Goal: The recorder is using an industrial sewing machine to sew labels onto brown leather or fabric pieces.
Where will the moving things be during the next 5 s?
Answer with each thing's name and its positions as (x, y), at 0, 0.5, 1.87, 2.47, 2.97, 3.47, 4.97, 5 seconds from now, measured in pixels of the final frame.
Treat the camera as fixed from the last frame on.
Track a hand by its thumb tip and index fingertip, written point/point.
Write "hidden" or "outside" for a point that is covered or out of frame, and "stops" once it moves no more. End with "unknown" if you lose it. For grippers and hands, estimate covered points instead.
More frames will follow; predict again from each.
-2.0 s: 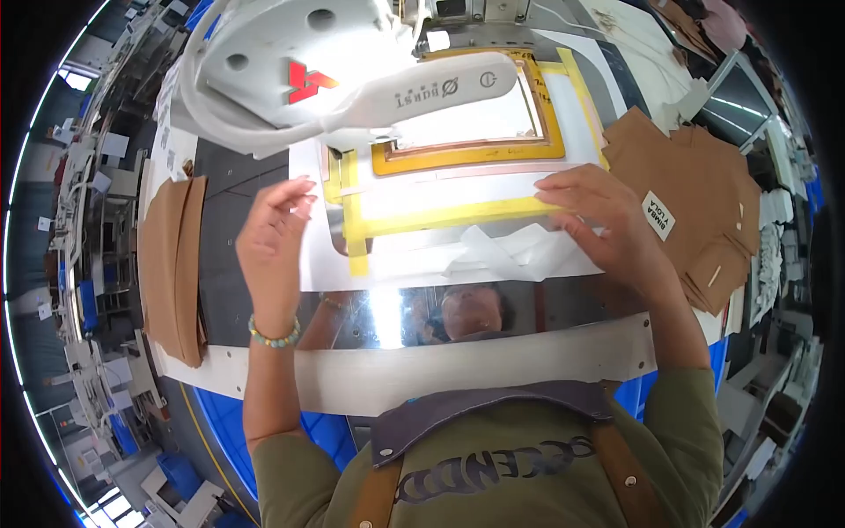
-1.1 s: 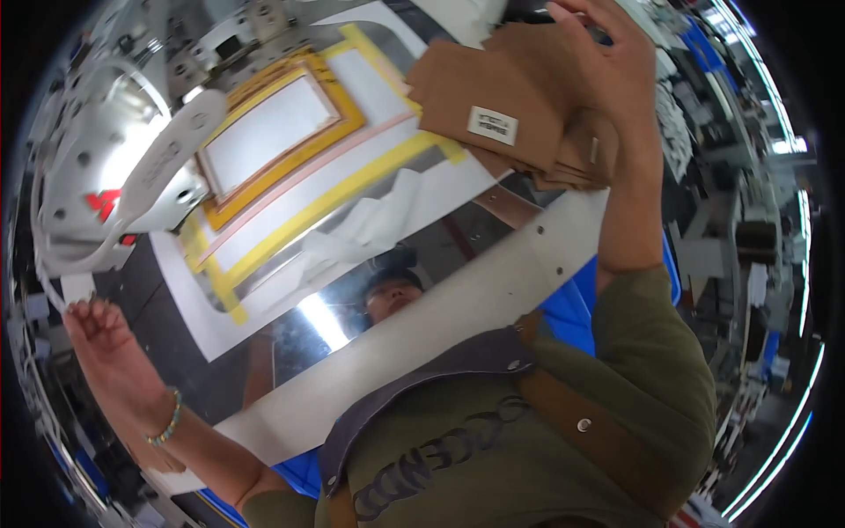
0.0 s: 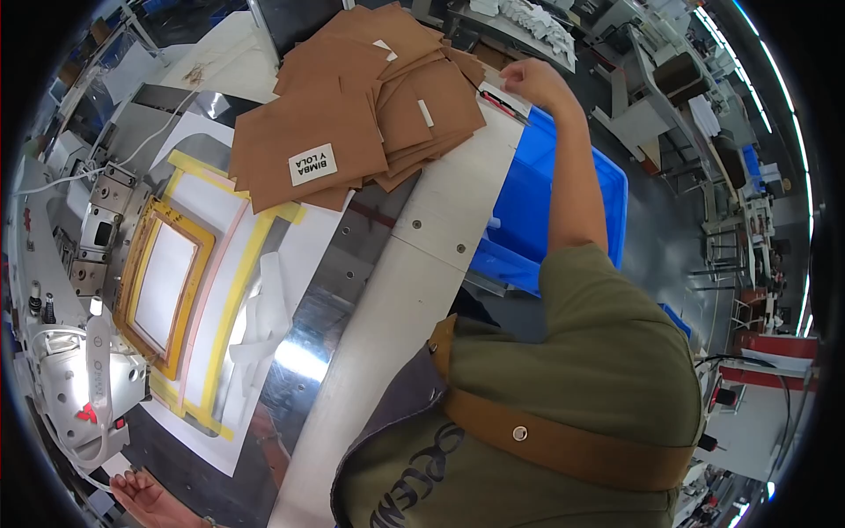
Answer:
red and black thread snips on a cord: (502, 104) (569, 34) hidden (106, 473) (104, 475) (104, 477) (394, 180) (385, 202)
left hand: (117, 488)/(113, 469) (119, 488)/(117, 470) (129, 474)/(124, 453) (111, 473)/(108, 456) (109, 472)/(107, 455) (106, 472)/(107, 458) (192, 396)/(194, 390) (197, 392)/(199, 387)
right hand: (505, 89)/(505, 78) (556, 40)/(563, 43) unknown

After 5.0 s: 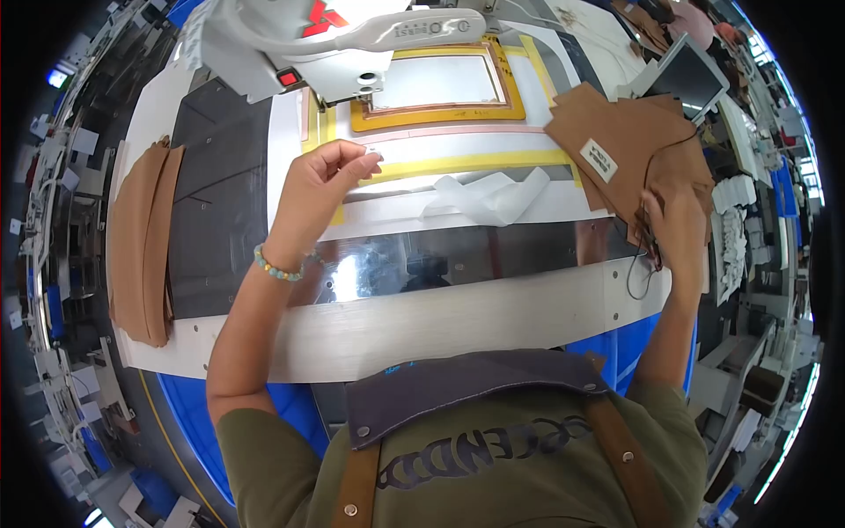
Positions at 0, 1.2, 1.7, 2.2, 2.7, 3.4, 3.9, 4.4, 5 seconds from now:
small white printed label: (374, 153) (395, 89) (386, 119) (384, 120) (381, 121) (385, 119) hidden hidden hidden
left hand: (373, 165)/(375, 165) (362, 177)/(360, 148) (394, 197)/(368, 145) (404, 188)/(373, 143) (403, 189)/(376, 137) (376, 205)/(358, 148) (388, 203)/(367, 144) (390, 199)/(370, 140) (394, 202)/(372, 151)
right hand: (652, 194)/(651, 186) (400, 87)/(399, 91) (395, 111)/(396, 113) (398, 115)/(399, 115) (397, 115)/(398, 114) (393, 111)/(386, 113) (389, 121)/(379, 111) (403, 123)/(396, 115) (400, 118)/(395, 110)

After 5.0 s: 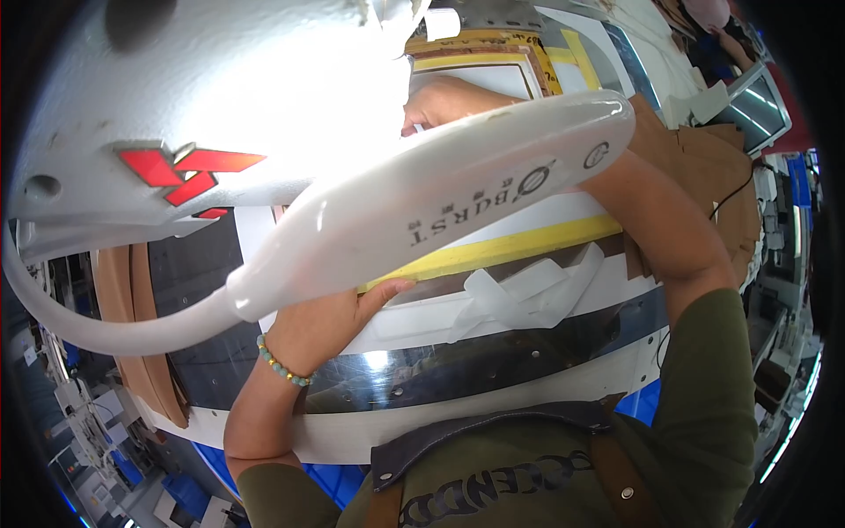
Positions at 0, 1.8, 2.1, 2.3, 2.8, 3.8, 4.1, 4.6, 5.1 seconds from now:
right hand: (404, 150)/(396, 136) (402, 158)/(389, 153) (398, 150)/(386, 144) (400, 152)/(395, 149) (396, 155)/(387, 146) (427, 161)/(422, 156) (420, 160)/(417, 156) (410, 148)/(405, 133) (388, 170)/(411, 121)

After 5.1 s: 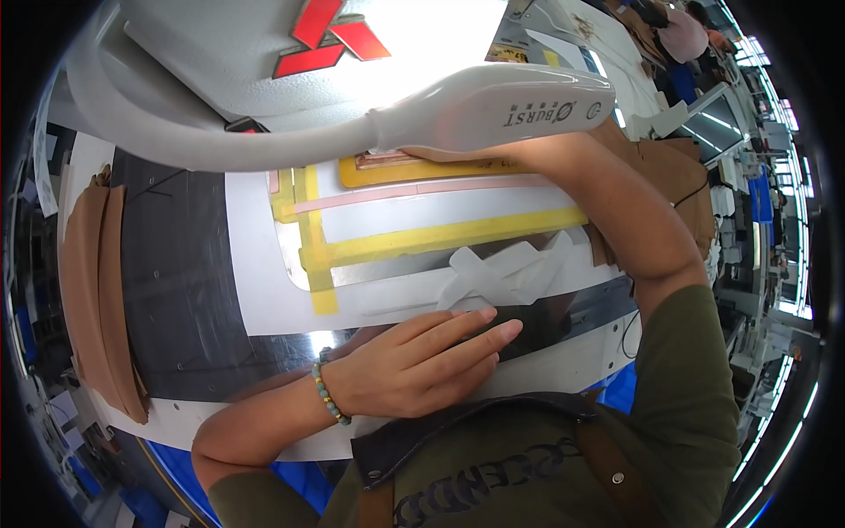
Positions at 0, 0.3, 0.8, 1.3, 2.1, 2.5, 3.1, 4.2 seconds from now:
left hand: (468, 363)/(489, 358) (471, 361)/(491, 353) (470, 362)/(490, 349) (466, 362)/(486, 347) (460, 355)/(471, 340) (459, 352)/(469, 337) (445, 352)/(475, 341) (447, 352)/(474, 336)
right hand: (389, 150)/(407, 114) (401, 143)/(414, 102) (418, 146)/(427, 97) (405, 155)/(424, 106) (395, 136)/(381, 124) (383, 132)/(375, 126) (389, 145)/(381, 142) (382, 148)/(370, 136)

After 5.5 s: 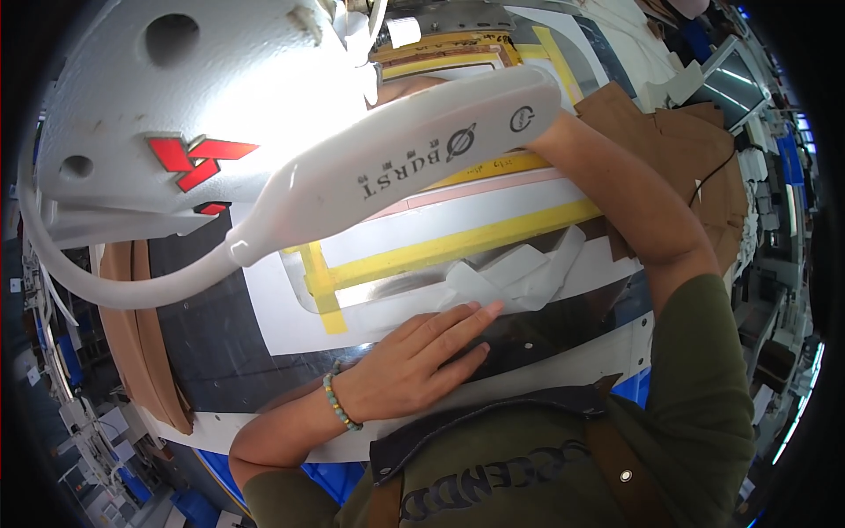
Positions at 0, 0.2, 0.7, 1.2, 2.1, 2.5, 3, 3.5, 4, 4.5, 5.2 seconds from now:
translucent white backing strip: hidden hidden hidden hidden (530, 281) (489, 253) (473, 234) (493, 119) (373, 146) (385, 142) (363, 143)
left hand: (459, 363)/(481, 345) (414, 324)/(426, 300) (368, 352)/(362, 329) (400, 385)/(391, 368) (455, 294)/(481, 261) (444, 262)/(432, 251) (438, 234)/(440, 224) (338, 241)/(327, 216) (370, 251)/(337, 199) (378, 249)/(337, 191) (374, 247)/(337, 189)
right hand: (390, 154)/(373, 142) (392, 156)/(386, 148) (401, 139)/(396, 134) (407, 141)/(403, 138) (591, 274)/(590, 245) (535, 249)/(525, 240) (507, 214)/(489, 182) (465, 113)/(456, 108) (398, 146)/(392, 147) (397, 111)/(394, 113) (390, 153)/(384, 152)

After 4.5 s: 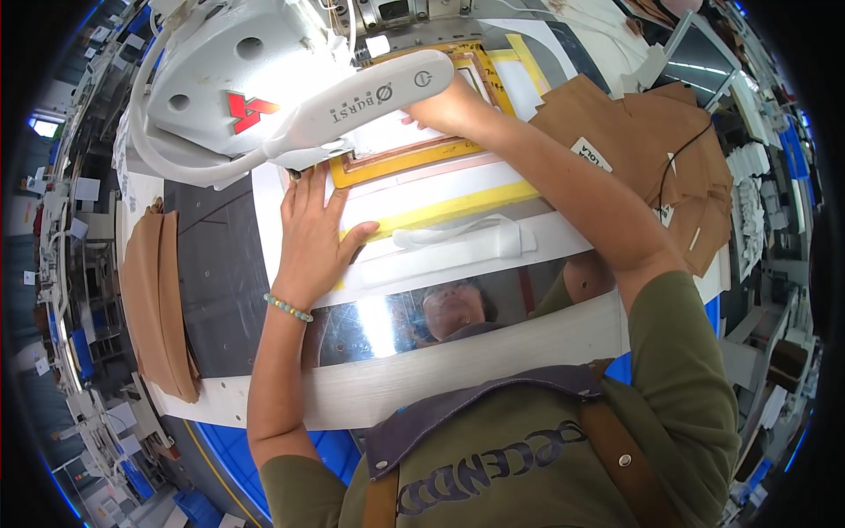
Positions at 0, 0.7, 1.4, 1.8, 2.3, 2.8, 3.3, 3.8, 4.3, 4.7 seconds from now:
translucent white backing strip: (383, 136) (365, 137) hidden hidden hidden hidden hidden hidden hidden hidden
long brown fabric piece: (153, 306) (153, 306) (153, 306) (153, 306) (153, 306) (153, 306) (150, 311) (140, 303) (192, 252) (207, 222)
left hand: (375, 222)/(343, 175) (372, 220)/(343, 173) (359, 213)/(339, 174) unknown
right hand: (393, 110)/(391, 112) (387, 144)/(383, 144) (486, 121)/(480, 120) (490, 121)/(486, 119) (465, 74)/(469, 78) (373, 141)/(371, 145) (592, 132)/(573, 130) (603, 179)/(586, 168) (582, 181)/(570, 133) (614, 168)/(600, 130)

